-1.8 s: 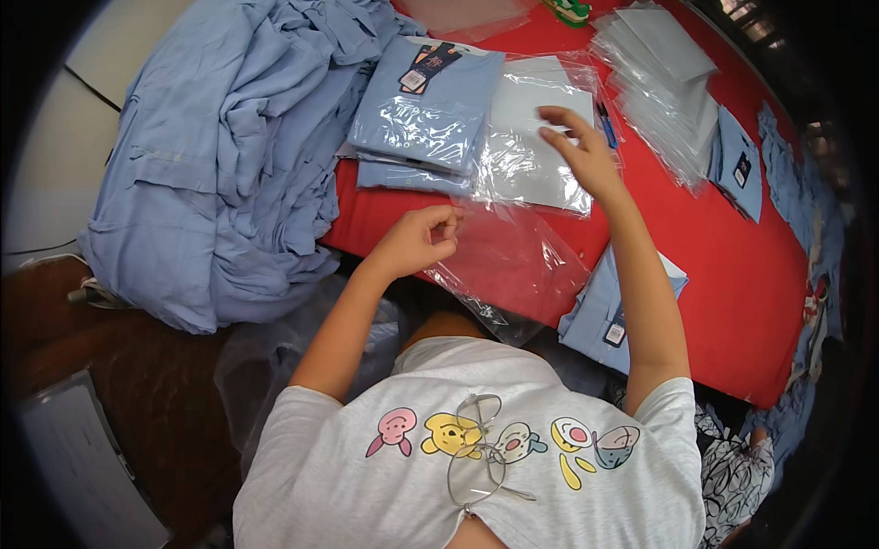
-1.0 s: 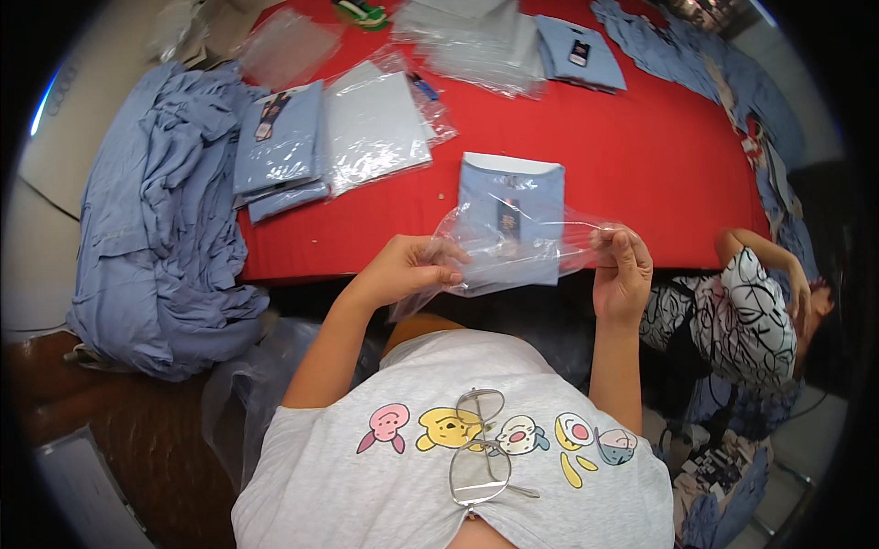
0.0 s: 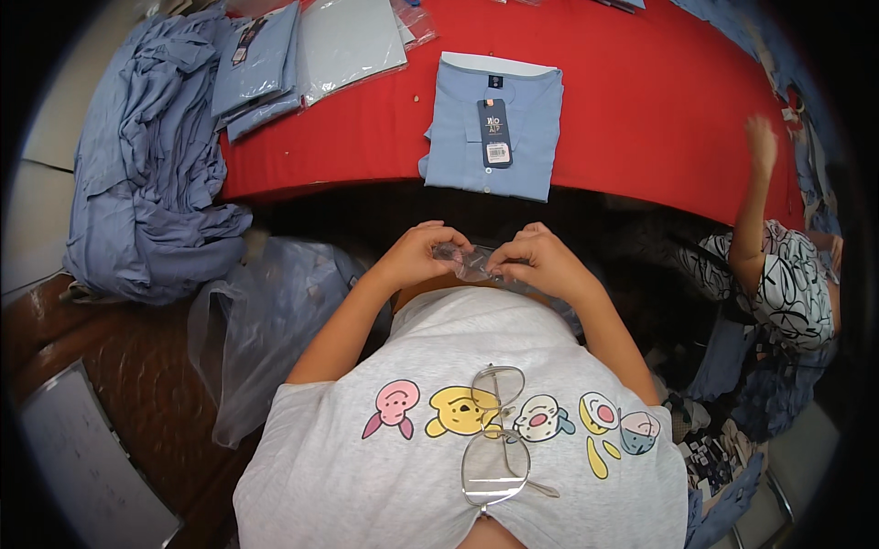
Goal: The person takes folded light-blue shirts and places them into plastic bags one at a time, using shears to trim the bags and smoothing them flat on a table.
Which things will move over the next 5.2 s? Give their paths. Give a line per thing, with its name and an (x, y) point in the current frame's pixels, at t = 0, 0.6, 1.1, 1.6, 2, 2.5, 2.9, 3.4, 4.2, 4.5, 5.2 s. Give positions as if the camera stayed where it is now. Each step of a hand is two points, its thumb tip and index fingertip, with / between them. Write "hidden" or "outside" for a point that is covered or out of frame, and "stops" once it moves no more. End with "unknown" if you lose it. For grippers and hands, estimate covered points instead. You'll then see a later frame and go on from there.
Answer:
clear plastic bag: (481, 264) (488, 258) (488, 251) (494, 217) (482, 215) (486, 197) (491, 204) (494, 202) (490, 186) (490, 178) (497, 159)
left hand: (456, 272)/(470, 236) (455, 256)/(439, 250) (439, 244)/(438, 240) (447, 193)/(445, 192) (422, 184)/(418, 185) (429, 147)/(425, 151) (433, 172)/(431, 171) (441, 162)/(438, 157) (439, 134)/(434, 128) (441, 125)/(440, 119) (444, 105)/(450, 107)
right hand: (502, 272)/(497, 270) (530, 280)/(528, 269) (533, 261)/(536, 255) (557, 175)/(559, 171) (543, 182)/(546, 176) (545, 181)/(553, 177) (552, 181)/(558, 176) (561, 172)/(564, 166) (551, 140)/(552, 140) (552, 136)/(555, 135) (559, 114)/(560, 110)

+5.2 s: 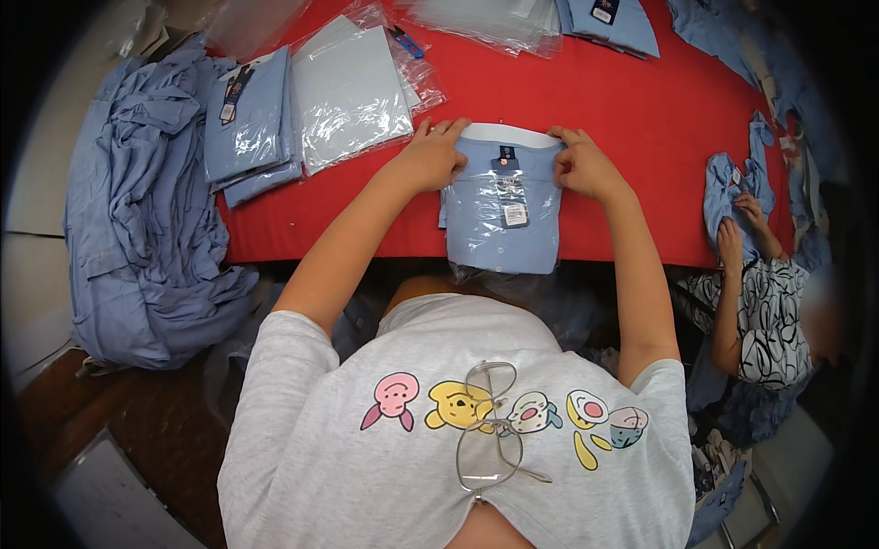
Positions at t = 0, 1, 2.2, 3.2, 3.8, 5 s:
folded light-blue shirt with tag: (503, 199) (534, 142) (531, 122) (523, 90) (510, 131) (513, 139)
clear plastic bag: (503, 231) (521, 167) (530, 135) (520, 114) (509, 151) (514, 155)
left hand: (451, 173)/(456, 173) (484, 155)/(478, 123) (524, 191)/(541, 156) (487, 143)/(493, 131) (475, 167)/(470, 161) (446, 104)/(441, 104)
right hand: (565, 182)/(567, 178) (586, 155)/(585, 137) (537, 223)/(534, 229) (523, 234)/(523, 217) (460, 154)/(458, 115) (458, 149)/(464, 113)

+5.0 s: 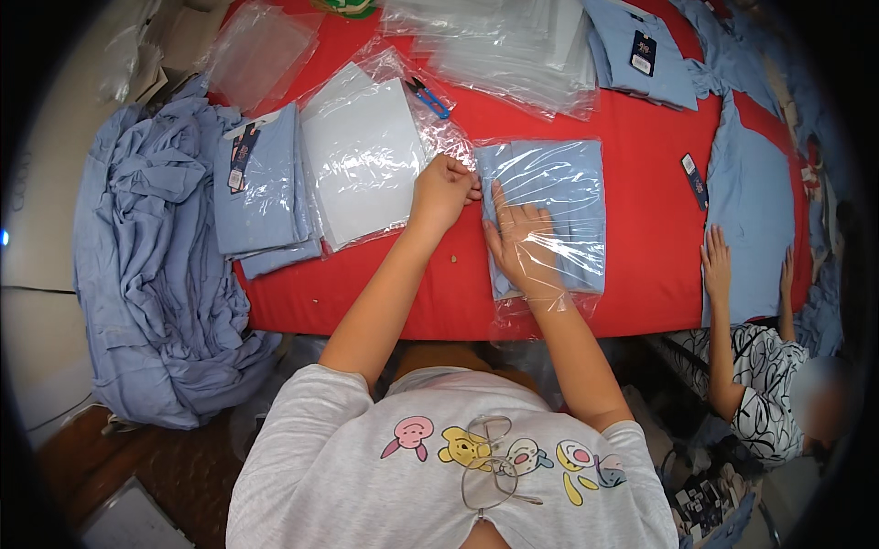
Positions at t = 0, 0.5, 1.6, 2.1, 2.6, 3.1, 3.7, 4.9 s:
clear plastic bag: (545, 231) (544, 231) (542, 231) (544, 233) (545, 236) (546, 230) (540, 254) (546, 227)
left hand: (473, 171)/(467, 170) (496, 186)/(471, 176) (531, 288)/(541, 268) (527, 273)/(545, 242) (544, 300)/(567, 272) (549, 279)/(560, 264) (481, 346)/(508, 300) (491, 240)/(491, 240)
right hand: (487, 225)/(494, 185) (495, 265)/(486, 231) (525, 303)/(544, 269) (543, 356)/(547, 320) (581, 338)/(566, 318) (563, 340)/(558, 325) (567, 341)/(558, 329) (587, 271)/(582, 272)

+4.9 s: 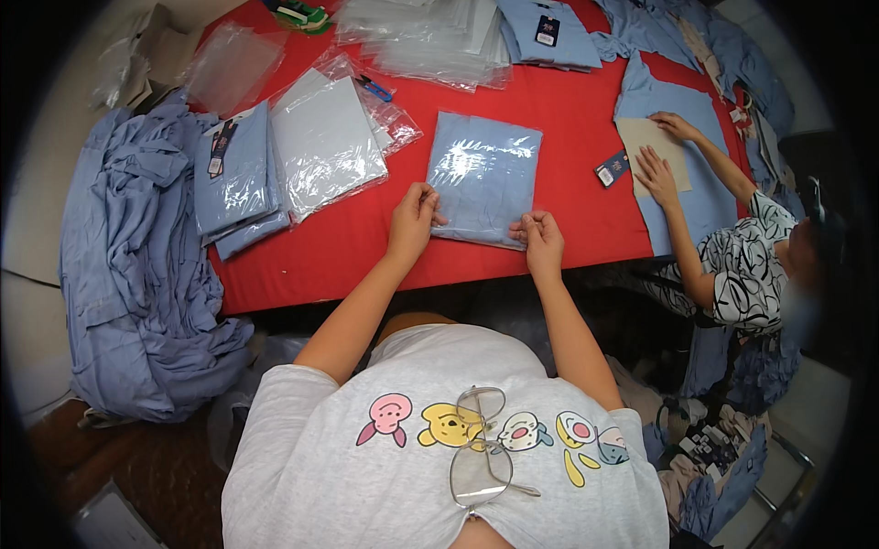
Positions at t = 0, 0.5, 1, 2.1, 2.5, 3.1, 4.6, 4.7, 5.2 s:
folded light-blue shirt with tag: (482, 180) (486, 179) (487, 171) (498, 171) (531, 163) (570, 260) (212, 182) stops
clear plastic bag: (482, 180) (486, 177) (487, 165) (506, 166) (542, 162) (579, 265) (211, 182) stops
left hand: (435, 196)/(435, 198) (451, 195)/(444, 176) (491, 178)/(497, 146) unknown
right hand: (527, 215)/(523, 218) (528, 216)/(539, 199) (490, 192)/(501, 154) (522, 132)/(542, 121) (522, 162)/(532, 143) (601, 300)/(598, 272) (385, 178)/(385, 174) (398, 184)/(396, 181) (428, 185)/(423, 185)

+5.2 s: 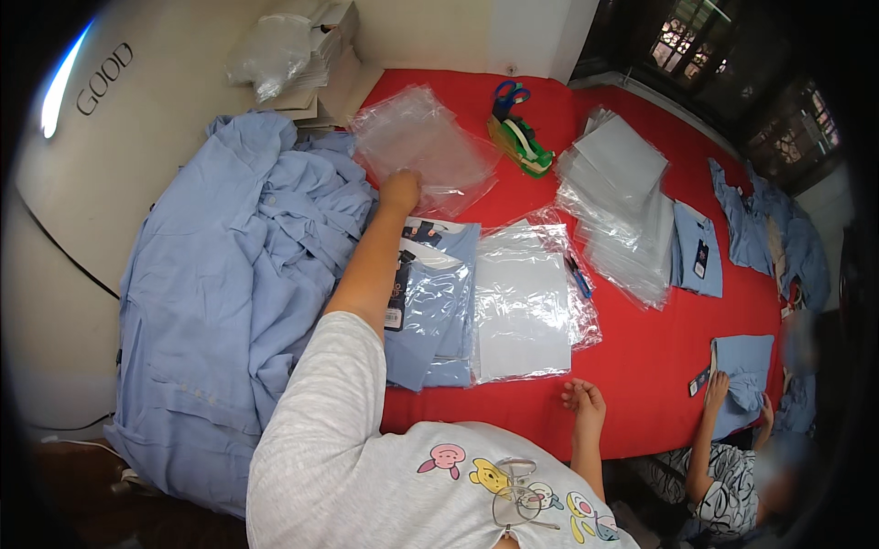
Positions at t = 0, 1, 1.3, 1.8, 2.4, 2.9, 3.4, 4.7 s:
folded light-blue shirt with tag: (699, 250) (699, 250) (699, 250) (688, 244) (623, 396) (607, 428) (599, 423) (608, 452)
clear plastic bag: (426, 148) (598, 404) (623, 427) (625, 479) (643, 488) (585, 491) (538, 473) (638, 513)
left hand: (416, 185)/(414, 185) (541, 423)/(544, 408) (631, 363)/(629, 360) (671, 253)/(660, 248) (581, 410)/(575, 399) (595, 414)/(628, 370) (592, 394)/(617, 371) (601, 503)/(604, 494)
right hand: (578, 385)/(573, 380) (620, 408)/(607, 399) (647, 470)/(640, 462) (643, 501)/(639, 496) (654, 478)/(650, 474) (555, 511)/(561, 510) (540, 473)/(549, 473) (691, 509)/(686, 505)

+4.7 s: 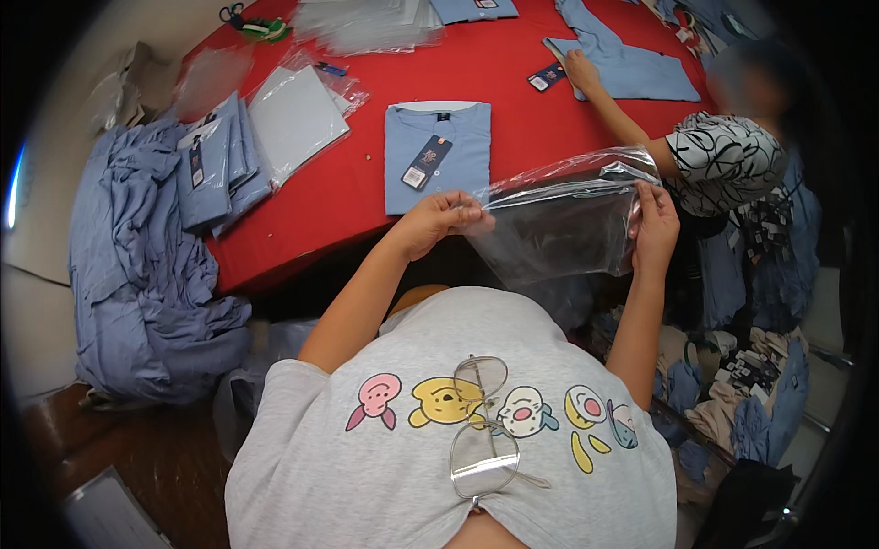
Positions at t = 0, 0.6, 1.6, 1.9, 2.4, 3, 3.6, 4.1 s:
clear plastic bag: (560, 217) (518, 237) (528, 232) (518, 241) (521, 260) (486, 259) (448, 236) (450, 257)
left hand: (479, 218)/(485, 213) (513, 220)/(503, 218) (515, 174)/(516, 190) (515, 194)/(512, 199) (503, 226)/(493, 220) (477, 229)/(454, 225) (426, 235)/(426, 222) (432, 248)/(430, 239)
right hand: (646, 184)/(637, 185) (543, 237)/(546, 224) (572, 237)/(565, 242) (588, 235)/(581, 242) (522, 215)/(499, 219) (498, 239)/(503, 227) (557, 197)/(549, 183) (457, 224)/(456, 230)

